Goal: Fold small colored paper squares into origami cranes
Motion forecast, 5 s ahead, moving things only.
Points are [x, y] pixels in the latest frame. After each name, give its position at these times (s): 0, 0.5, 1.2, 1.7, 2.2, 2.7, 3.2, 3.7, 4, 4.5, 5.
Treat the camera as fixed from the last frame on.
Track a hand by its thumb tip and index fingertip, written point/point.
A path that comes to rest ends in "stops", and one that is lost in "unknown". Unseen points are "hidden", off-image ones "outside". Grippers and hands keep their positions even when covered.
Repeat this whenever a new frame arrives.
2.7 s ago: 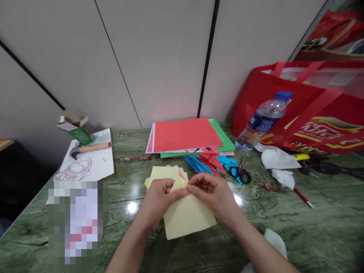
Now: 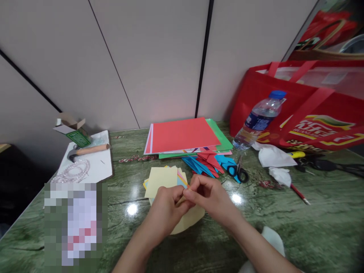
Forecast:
pale yellow origami paper: [187, 216] [191, 223] [187, 218] [179, 211] [183, 216] [187, 220] [190, 225] [170, 200] [178, 204] [186, 186] [185, 177]
left hand: [193, 201]/[182, 210] [197, 205]/[189, 205] [193, 196]/[184, 201] [182, 188]/[175, 190] [188, 192]/[180, 197] [192, 195]/[179, 202] [195, 200]/[184, 208] [171, 182]/[165, 187] [180, 185]/[174, 191] [178, 184]/[176, 174] [180, 186]/[186, 179]
right hand: [184, 190]/[194, 198] [187, 181]/[190, 195] [187, 189]/[186, 190] [191, 187]/[192, 192] [186, 188]/[185, 188] [188, 191]/[187, 193] [188, 190]/[186, 191] [193, 180]/[191, 182] [186, 190]/[184, 188] [193, 181]/[196, 176] [196, 185]/[191, 185]

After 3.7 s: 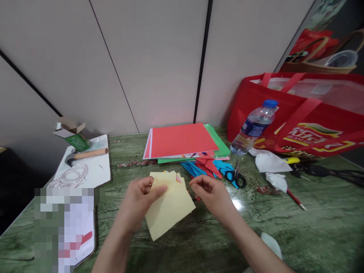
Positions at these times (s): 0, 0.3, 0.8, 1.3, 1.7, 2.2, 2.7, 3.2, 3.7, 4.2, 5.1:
pale yellow origami paper: [169, 206] [177, 210] [185, 192] [184, 182] [185, 175] [186, 173] [188, 170] [187, 170] [185, 172] [185, 173] [188, 175]
left hand: [170, 188]/[165, 193] [179, 191]/[173, 197] [177, 190]/[175, 179] [179, 191]/[185, 184] [174, 190]/[183, 182] [174, 189]/[180, 183] [178, 190]/[178, 185] [176, 185]/[170, 176] [176, 184]/[169, 165] [175, 186]/[173, 170] [176, 183]/[176, 175]
right hand: [192, 185]/[190, 187] [185, 195]/[183, 194] [192, 187]/[195, 181] [195, 191]/[190, 191] [190, 191]/[193, 184] [187, 194]/[188, 190] [190, 187]/[192, 192] [189, 188]/[191, 191] [188, 188]/[189, 194] [187, 187]/[189, 194] [190, 183]/[200, 197]

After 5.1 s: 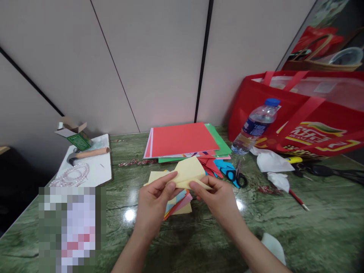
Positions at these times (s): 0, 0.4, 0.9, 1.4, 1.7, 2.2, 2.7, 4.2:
left hand: [176, 182]/[176, 174] [178, 183]/[178, 174] [181, 186]/[179, 171] [179, 185]/[177, 173] [180, 187]/[181, 179] [183, 187]/[181, 178] [184, 187]/[182, 179] [181, 184]/[178, 176]
right hand: [191, 182]/[201, 196] [191, 181]/[201, 193] [193, 181]/[202, 192] [193, 181]/[202, 191] [193, 182]/[205, 180] [193, 181]/[205, 173] [192, 183]/[204, 165] [191, 184]/[193, 176]

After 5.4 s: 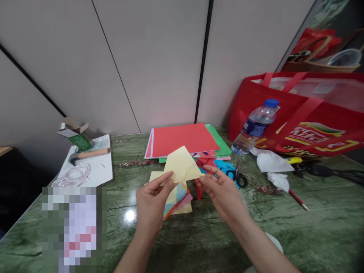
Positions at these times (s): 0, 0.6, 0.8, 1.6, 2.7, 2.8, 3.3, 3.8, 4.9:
pale yellow origami paper: [182, 166] [193, 168] [194, 170] [192, 171] [182, 190] [189, 201] [186, 200] [186, 203] [188, 211]
left hand: [174, 181]/[169, 172] [185, 185]/[182, 173] [182, 183]/[179, 169] [182, 185]/[181, 173] [173, 178]/[173, 188] [181, 184]/[177, 199] [184, 186]/[182, 192] [184, 191]/[185, 187] [185, 194]/[193, 187]
right hand: [201, 174]/[207, 167] [192, 182]/[192, 176] [193, 181]/[193, 177] [193, 183]/[192, 176] [207, 168]/[201, 170] [206, 167]/[200, 170] [188, 185]/[189, 183] [189, 186]/[189, 183] [192, 182]/[186, 179]

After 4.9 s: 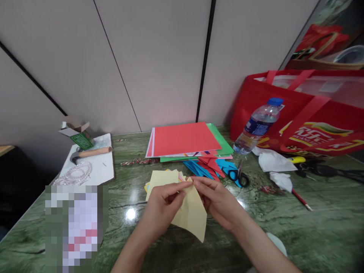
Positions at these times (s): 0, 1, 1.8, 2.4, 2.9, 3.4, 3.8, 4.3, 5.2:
pale yellow origami paper: [191, 211] [189, 209] [185, 211] [180, 212] [179, 210] [179, 208] [181, 207] [186, 207] [186, 207]
left hand: [187, 194]/[195, 186] [185, 191]/[192, 180] [188, 191]/[184, 182] [186, 191]/[182, 180] [188, 191]/[181, 178] [187, 192]/[177, 173] [187, 190]/[178, 173] [193, 196]/[183, 173] [192, 191]/[179, 171]
right hand: [194, 181]/[188, 179] [193, 183]/[189, 177] [189, 194]/[186, 184] [186, 198]/[183, 186] [185, 202]/[183, 189] [185, 205]/[181, 188] [184, 204]/[183, 191] [188, 187]/[189, 187] [188, 186]/[188, 192]

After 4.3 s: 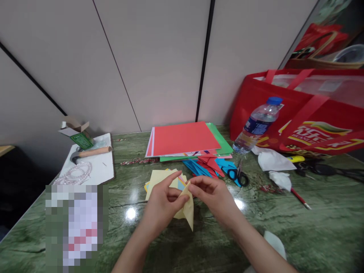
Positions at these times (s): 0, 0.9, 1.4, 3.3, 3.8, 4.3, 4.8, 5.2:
pale yellow origami paper: [185, 206] [185, 206] [187, 206] [176, 193] [178, 193] [183, 202] [184, 209] [183, 210]
left hand: [192, 195]/[182, 173] [191, 190]/[179, 170] [191, 188]/[181, 172] [167, 171]/[164, 182] [168, 170]/[166, 182] [180, 178]/[178, 184] [188, 185]/[186, 191] [190, 190]/[188, 196]

